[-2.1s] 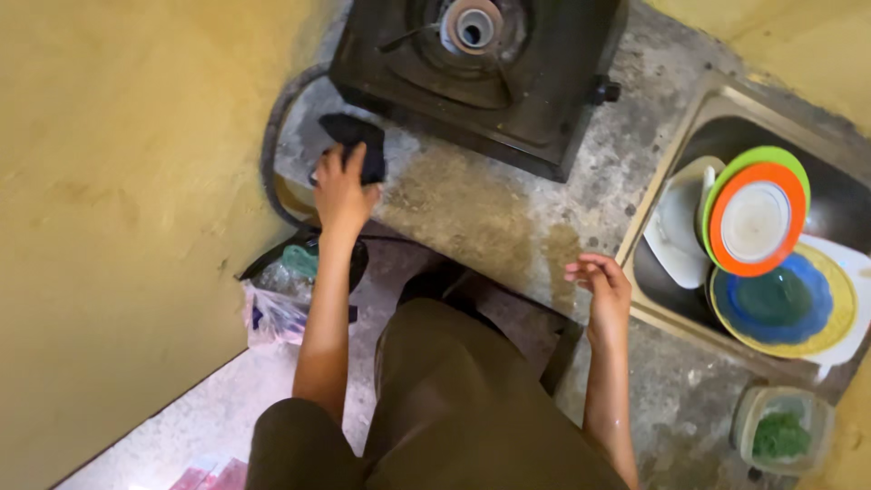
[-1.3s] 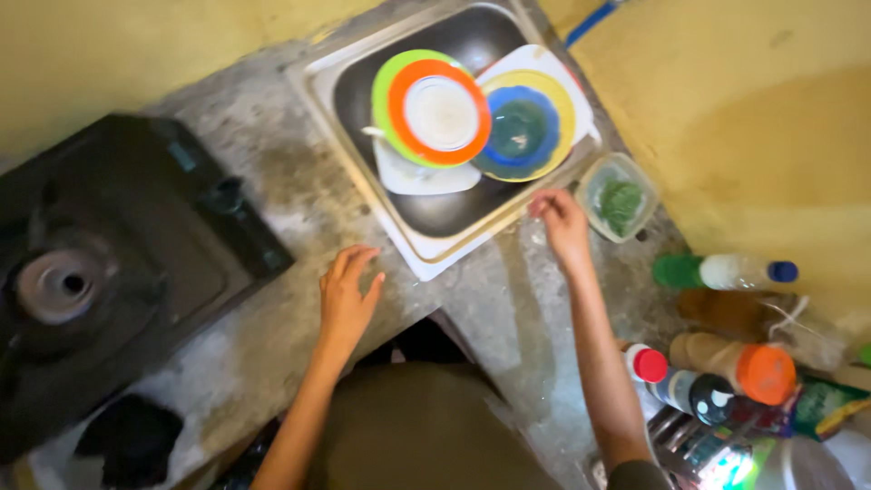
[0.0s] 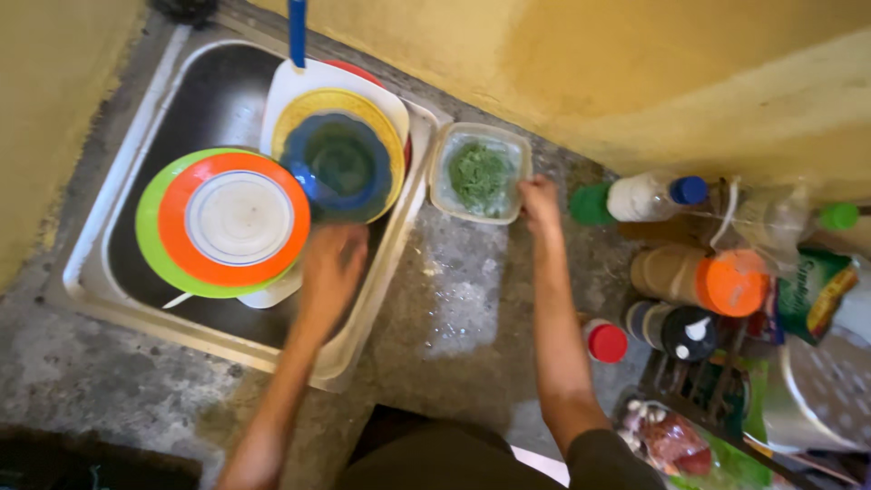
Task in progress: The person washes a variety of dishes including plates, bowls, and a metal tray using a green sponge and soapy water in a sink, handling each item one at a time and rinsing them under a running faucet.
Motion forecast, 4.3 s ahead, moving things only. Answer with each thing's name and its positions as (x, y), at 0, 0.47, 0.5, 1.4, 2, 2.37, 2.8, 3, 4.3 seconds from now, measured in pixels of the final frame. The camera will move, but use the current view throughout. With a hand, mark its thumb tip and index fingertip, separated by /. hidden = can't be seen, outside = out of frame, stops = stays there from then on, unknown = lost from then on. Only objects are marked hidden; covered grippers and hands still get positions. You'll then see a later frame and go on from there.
clear square plastic container: (480, 173) (379, 151) (373, 150) (300, 107) (296, 106) (293, 103) (334, 114) (337, 111) (328, 111)
green scouring sponge: (479, 174) (371, 165) (365, 165) (334, 130) (320, 102) (345, 103) (332, 122) (319, 124) (326, 111)
left hand: (361, 246)/(360, 232) outside outside (325, 88)/(315, 98) (340, 137)/(354, 104) (340, 125)/(346, 96) (314, 119)/(321, 95) (309, 117)/(313, 96) outside
right hand: (518, 181)/(518, 179) (422, 173)/(429, 172) (416, 172)/(423, 171) (353, 145)/(356, 137) (350, 139)/(354, 129) (358, 135)/(362, 122) (384, 144)/(401, 147) (394, 161)/(409, 161) (366, 140)/(371, 133)

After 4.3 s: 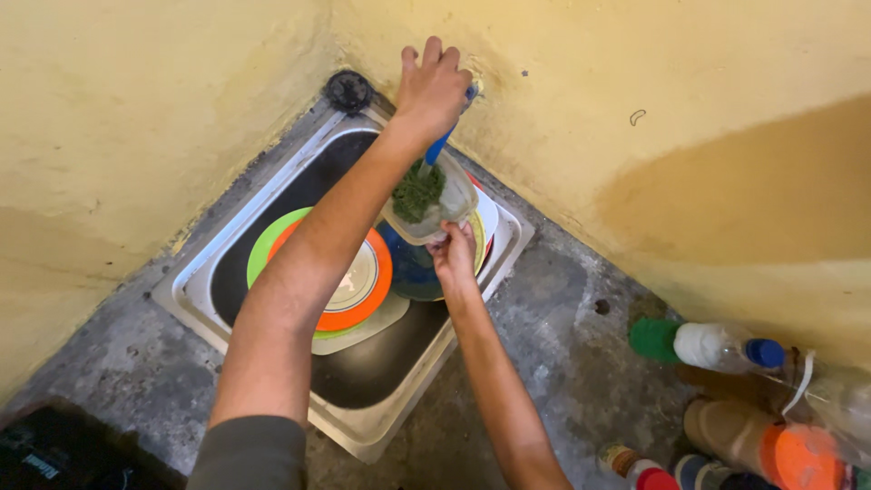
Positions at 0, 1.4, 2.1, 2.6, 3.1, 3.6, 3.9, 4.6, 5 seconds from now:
clear square plastic container: (430, 197) (439, 270) (453, 243) (441, 200) (431, 193) (431, 193) (427, 193) (431, 197) (439, 205)
green scouring sponge: (416, 191) hidden (448, 229) (434, 187) (439, 194) (441, 197) (395, 174) (437, 199) (431, 191)
left hand: (462, 98)/(459, 87) (441, 258)/(439, 242) (451, 199)/(455, 170) (470, 95)/(447, 100) (457, 91)/(451, 108) (456, 90)/(449, 106) (458, 92)/(452, 108) (456, 96)/(450, 108) (458, 88)/(455, 92)
right hand: (446, 223)/(451, 218) (464, 312)/(478, 314) (476, 271)/(483, 264) (458, 229)/(466, 226) (449, 220)/(456, 217) (447, 223)/(455, 218) (445, 223)/(453, 219) (450, 224)/(457, 211) (458, 234)/(464, 220)

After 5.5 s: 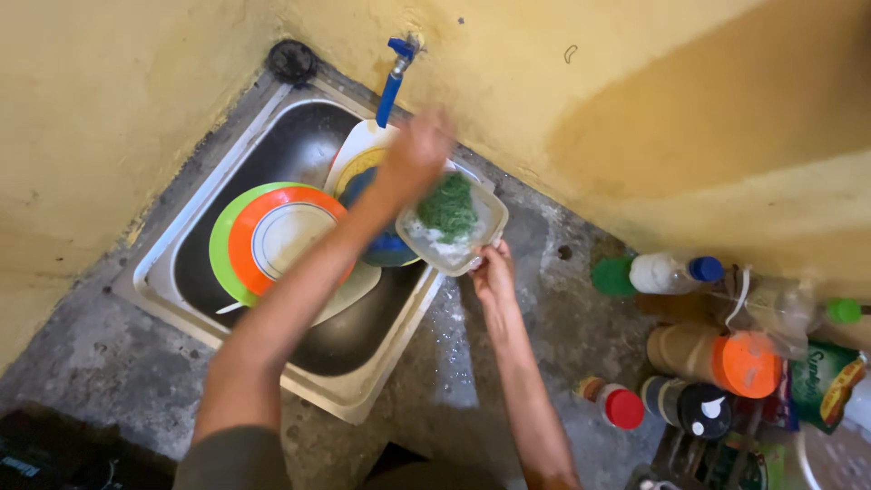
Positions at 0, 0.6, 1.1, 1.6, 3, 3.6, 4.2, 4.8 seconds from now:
clear square plastic container: (453, 222) (420, 274) (465, 278) (518, 290) (530, 288) stops
green scouring sponge: (448, 206) (408, 249) (435, 267) (513, 279) stops
plastic bottle of green dish soap: (655, 274) (655, 274) (655, 274) (655, 274) (655, 274) (641, 323) (564, 456) (573, 411)
blue bottle cap: (705, 269) (705, 269) (705, 269) (705, 269) (705, 269) (695, 317) (598, 426) hidden
left hand: (442, 143)/(452, 114) (396, 261)/(404, 239) (429, 291)/(439, 255) (477, 353)/(491, 324) (481, 358)/(489, 334) (495, 354)/(508, 335) (584, 431)/(594, 406) (529, 319)/(504, 325)
right hand: (480, 249)/(485, 239) (446, 292)/(451, 289) (475, 303)/(483, 304) (522, 327)/(526, 324) (654, 362)/(718, 363) (626, 333)/(676, 324) (557, 479)/(553, 410) (555, 422)/(585, 370)

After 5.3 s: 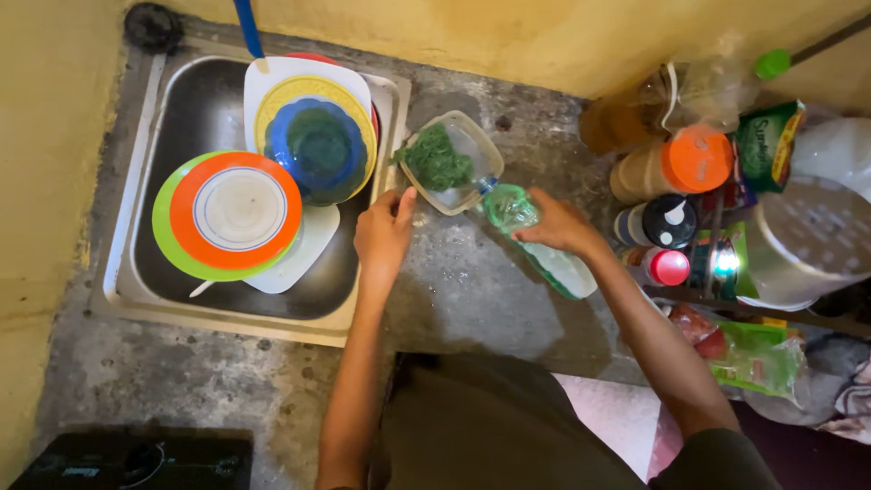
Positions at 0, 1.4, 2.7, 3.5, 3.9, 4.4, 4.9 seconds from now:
green scouring sponge: (435, 159) (435, 159) (435, 159) (434, 167) (447, 172) (469, 169) (468, 173)
plastic bottle of green dish soap: (536, 238) (523, 226) (517, 217) (558, 171) (580, 82) stops
blue bottle cap: hidden (477, 154) (491, 153) (598, 100) (623, 45) stops
left hand: (411, 190)/(404, 202) (490, 170)/(480, 152) (502, 161)/(486, 151) (484, 152)/(482, 103) (467, 184)/(482, 165) (475, 181)/(489, 166) (480, 173)/(475, 160)
right hand: (514, 238)/(525, 194) (507, 235)/(518, 187) (506, 225)/(514, 180) (568, 181)/(570, 140) (566, 92)/(617, 68) (548, 153)/(578, 129) (484, 195)/(492, 164)

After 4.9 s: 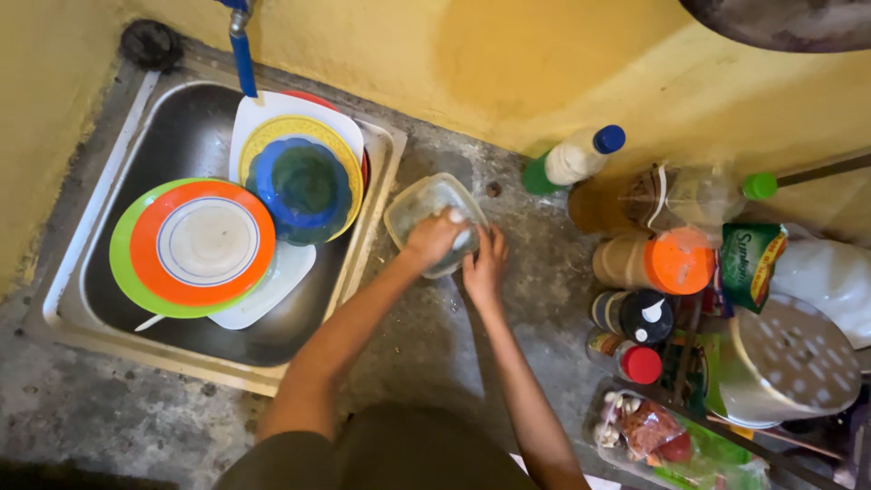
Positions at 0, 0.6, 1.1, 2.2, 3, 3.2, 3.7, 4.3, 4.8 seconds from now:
clear square plastic container: (435, 225) (435, 225) (434, 228) (434, 175) stops
green scouring sponge: (456, 229) (462, 228) (451, 223) (247, 264) (306, 246) (339, 237) (369, 232) (353, 208) (267, 227)
translucent blue scalloped bowl: (301, 188) (301, 188) (301, 188) (307, 184) (341, 199) (329, 233) (331, 216) (302, 228) (310, 209)
left hand: (467, 231)/(464, 217) (462, 236)/(472, 219) (449, 226)/(463, 210) (214, 248)/(215, 234) (298, 244)/(277, 221) (349, 224)/(296, 186) (377, 249)/(378, 212) (364, 224)/(328, 170) (282, 227)/(274, 218)
right hand: (468, 252)/(479, 224) (470, 253)/(484, 227) (469, 253)/(485, 227) (343, 177)/(357, 151) (394, 208)/(395, 185) (391, 245)/(387, 213) (395, 219)/(390, 193) (378, 225)/(359, 191) (364, 193)/(344, 190)

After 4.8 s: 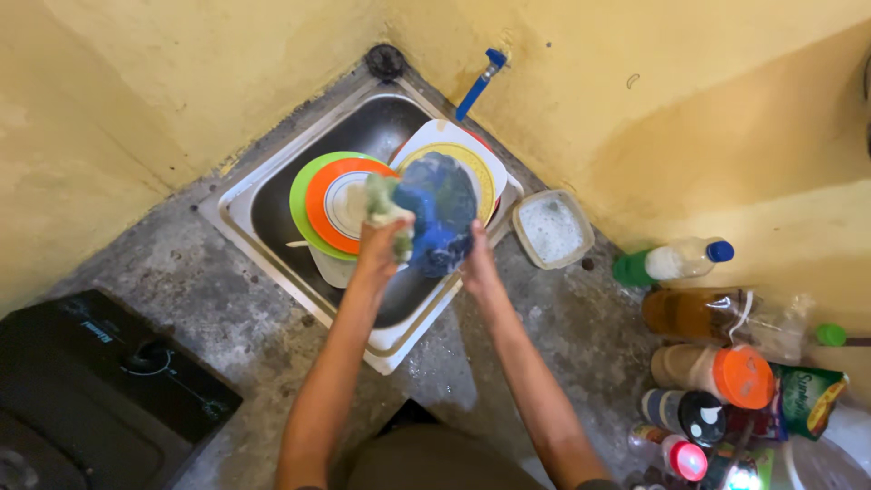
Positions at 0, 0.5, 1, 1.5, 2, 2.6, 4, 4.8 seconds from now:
green scouring sponge: (389, 215) (425, 206) (390, 193) (370, 226) (355, 253) (432, 254) (351, 295) (356, 289)
translucent blue scalloped bowl: (435, 214) (422, 208) (424, 216) (398, 238) (416, 237) (406, 270) (491, 281) (491, 281)
left hand: (407, 219)/(401, 210) (452, 229)/(452, 202) (433, 211)/(423, 189) (326, 218)/(362, 206) (368, 251)/(367, 250) (444, 278)/(432, 231) (340, 279)/(341, 268) (347, 274)/(349, 264)
right hand: (475, 219)/(455, 212) (440, 247)/(441, 229) (438, 253)/(438, 240) (420, 285)/(402, 272) (480, 274)/(502, 225) (458, 273)/(448, 269) (529, 298)/(525, 291) (520, 301)/(524, 292)

